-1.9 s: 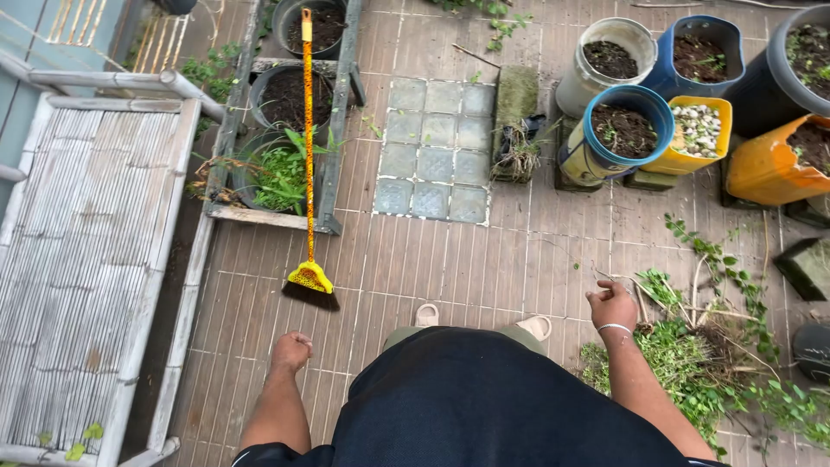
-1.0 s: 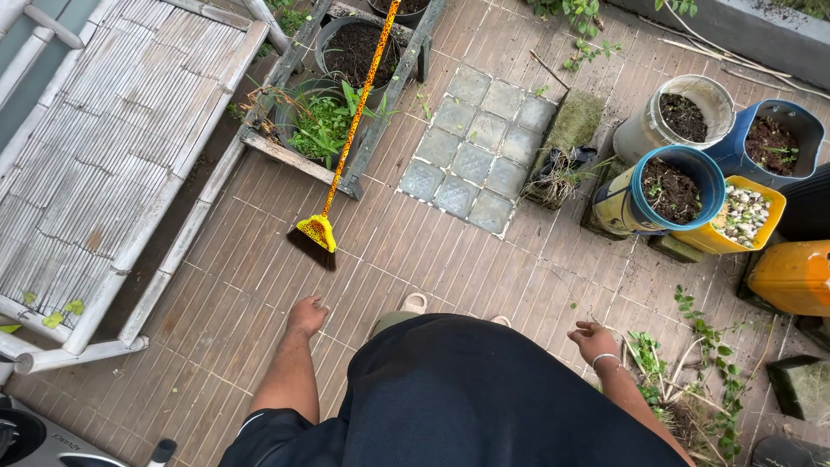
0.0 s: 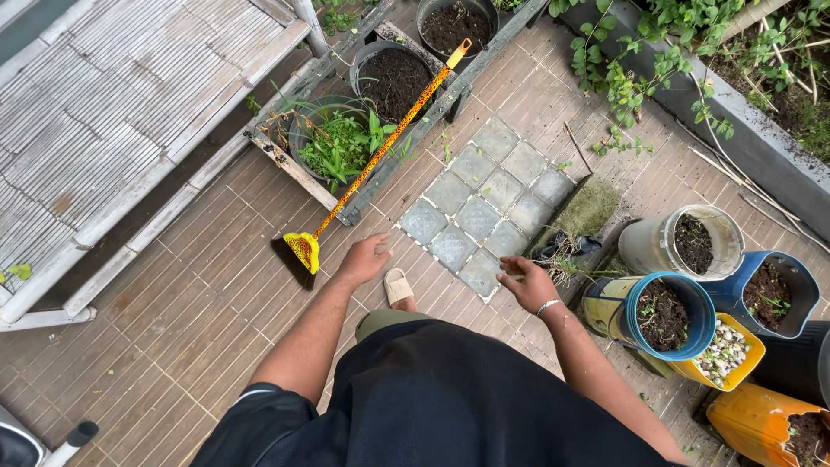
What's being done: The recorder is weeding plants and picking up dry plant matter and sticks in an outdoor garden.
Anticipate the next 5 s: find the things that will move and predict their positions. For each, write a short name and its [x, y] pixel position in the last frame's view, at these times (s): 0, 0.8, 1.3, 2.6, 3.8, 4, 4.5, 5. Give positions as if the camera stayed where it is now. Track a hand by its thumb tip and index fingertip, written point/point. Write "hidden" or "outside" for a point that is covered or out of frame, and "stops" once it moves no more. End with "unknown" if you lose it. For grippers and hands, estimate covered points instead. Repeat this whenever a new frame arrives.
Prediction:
yellow leopard-print broom: [357, 184] [371, 153] [356, 176] [151, 199] [251, 227] stops
clump of green weeds with a dry stalk: [340, 145] [340, 145] [340, 145] [340, 145] [340, 145] [340, 145] [340, 145] [365, 156]
left hand: [392, 252]/[389, 230] [430, 135]/[408, 108] [439, 111]/[427, 101] outside [243, 179]/[222, 177] [295, 208]/[276, 209] [372, 211]/[362, 207] [367, 189]/[356, 182]
right hand: [499, 277]/[503, 261] [492, 158]/[492, 146] [493, 136]/[493, 126] [312, 107]/[307, 100] [348, 160]/[345, 156] [366, 172]/[362, 166] [377, 196]/[369, 196] [382, 172]/[383, 156]

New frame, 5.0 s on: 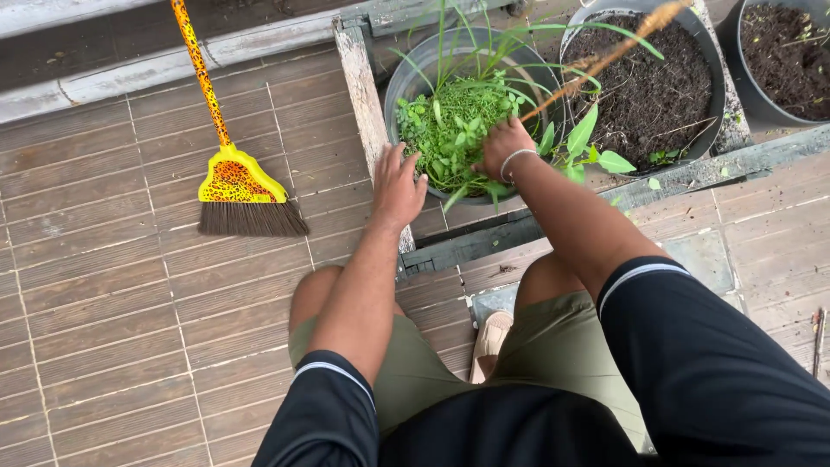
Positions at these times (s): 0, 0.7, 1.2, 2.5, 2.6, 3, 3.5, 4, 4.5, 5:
clump of green weeds with a dry stalk: [469, 127] [476, 126] [496, 107] [472, 119] [470, 120] [473, 125] [479, 122] [465, 124] [480, 124] [517, 132]
left hand: [425, 176]/[419, 151] [446, 184]/[435, 180] [450, 174]/[436, 166] [449, 178]/[425, 136] [448, 177]/[424, 135] [430, 183]/[415, 133] [436, 179]/[416, 134] stops
right hand: [473, 170]/[496, 147] [495, 153]/[507, 151] [514, 114]/[545, 103] [479, 134]/[483, 132] [482, 132]/[484, 133] [493, 129]/[498, 130] [498, 131]/[512, 127] [482, 122]/[487, 119] [502, 128]/[510, 126] [543, 145]/[554, 136]

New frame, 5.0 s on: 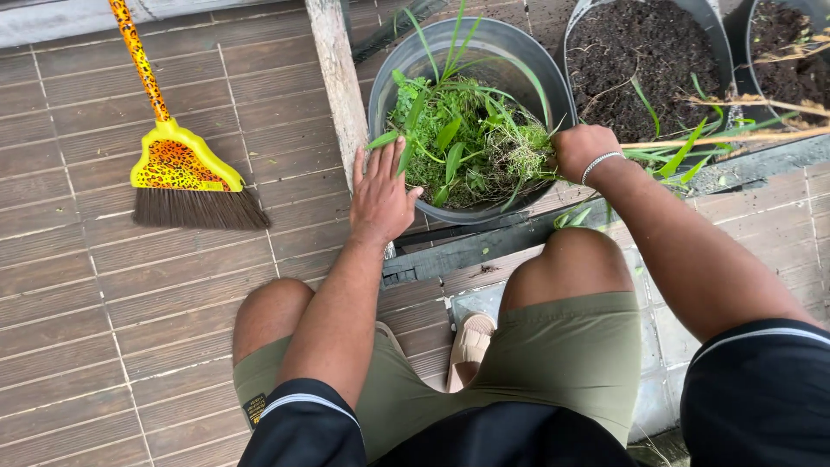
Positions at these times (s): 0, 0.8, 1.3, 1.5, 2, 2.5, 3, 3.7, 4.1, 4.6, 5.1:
clump of green weeds with a dry stalk: [516, 149] [499, 139] [489, 133] [495, 136] [494, 137] [511, 90] [459, 88] [471, 96] [467, 96] [457, 107] [472, 134]
left hand: [422, 189]/[398, 136] [422, 185]/[401, 138] [421, 181]/[402, 132] [419, 180]/[401, 132] [424, 176]/[409, 128] [423, 176]/[408, 129] [421, 176]/[406, 130] [425, 179]/[411, 133] [428, 179]/[415, 133] [429, 180]/[417, 135] [424, 183]/[414, 140]

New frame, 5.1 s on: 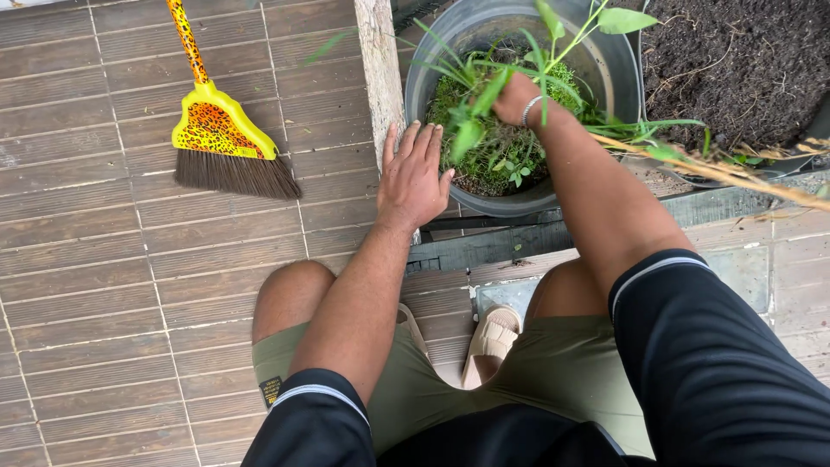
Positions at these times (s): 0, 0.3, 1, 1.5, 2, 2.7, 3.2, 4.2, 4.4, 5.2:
clump of green weeds with a dry stalk: [499, 106] [517, 110] [508, 105] [504, 119] [524, 95] [512, 111] [533, 98] [659, 32] [645, 43] [512, 98]
left hand: [451, 172]/[436, 127] [454, 170]/[440, 125] [451, 170]/[433, 121] [451, 164]/[433, 118] [447, 158]/[427, 110] [440, 157]/[419, 107] [441, 153]/[421, 103] [446, 149]/[426, 95] [445, 150]/[424, 90] [446, 148]/[431, 87]
right hand: [479, 99]/[480, 98] [511, 101]/[511, 95] [450, 125]/[460, 93] [493, 133]/[497, 121] [515, 95]/[538, 47] [501, 115]/[513, 104] [530, 99]/[541, 92] outside outside [452, 135]/[438, 86]

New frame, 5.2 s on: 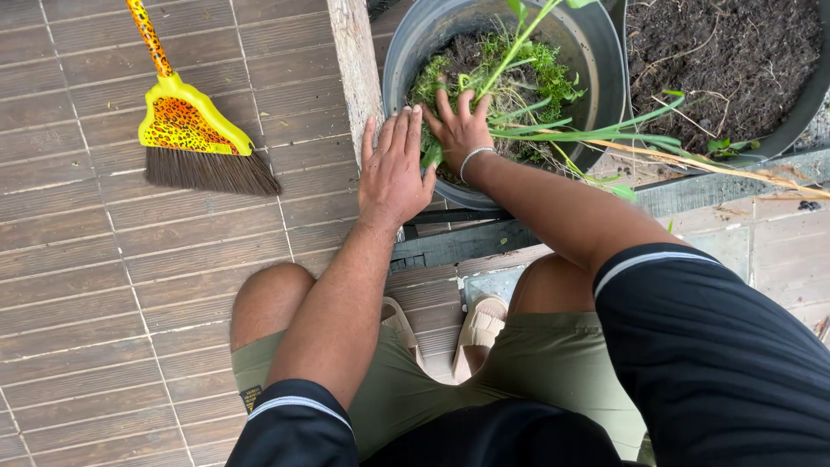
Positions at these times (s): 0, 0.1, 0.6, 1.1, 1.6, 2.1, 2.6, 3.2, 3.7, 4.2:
clump of green weeds with a dry stalk: [499, 117] [497, 114] [507, 73] [599, 67] [540, 82] [487, 109] [475, 137] [543, 92] [543, 107] [562, 98]
right hand: [439, 152]/[425, 103] [438, 139]/[423, 104] [500, 61]/[510, 36] [600, 29]/[599, 20] [513, 76]/[518, 40] [444, 143]/[450, 98] [435, 145]/[433, 132] [527, 84]/[555, 78] [528, 158]/[554, 81] [555, 116]/[560, 81]

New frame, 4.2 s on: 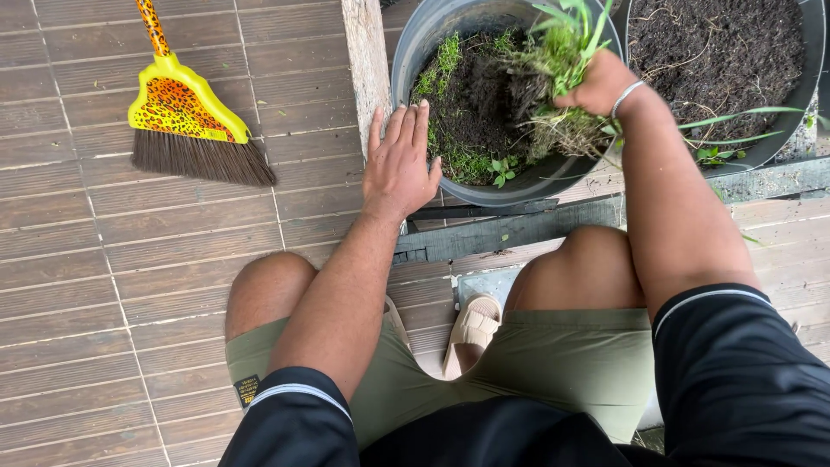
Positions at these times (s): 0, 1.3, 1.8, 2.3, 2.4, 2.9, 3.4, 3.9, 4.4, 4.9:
clump of green weeds with a dry stalk: [560, 84] [516, 89] [519, 87] [541, 79] [556, 72] [471, 104] [455, 115] [529, 107] [532, 94] [522, 130]
right hand: [553, 102]/[558, 67] [540, 102]/[539, 62] [535, 104]/[549, 100] [572, 74]/[549, 40] [589, 62]/[572, 18] [467, 101]/[459, 28] [436, 112]/[431, 96] [540, 133]/[550, 122] [554, 101]/[557, 65] [502, 182]/[522, 155]

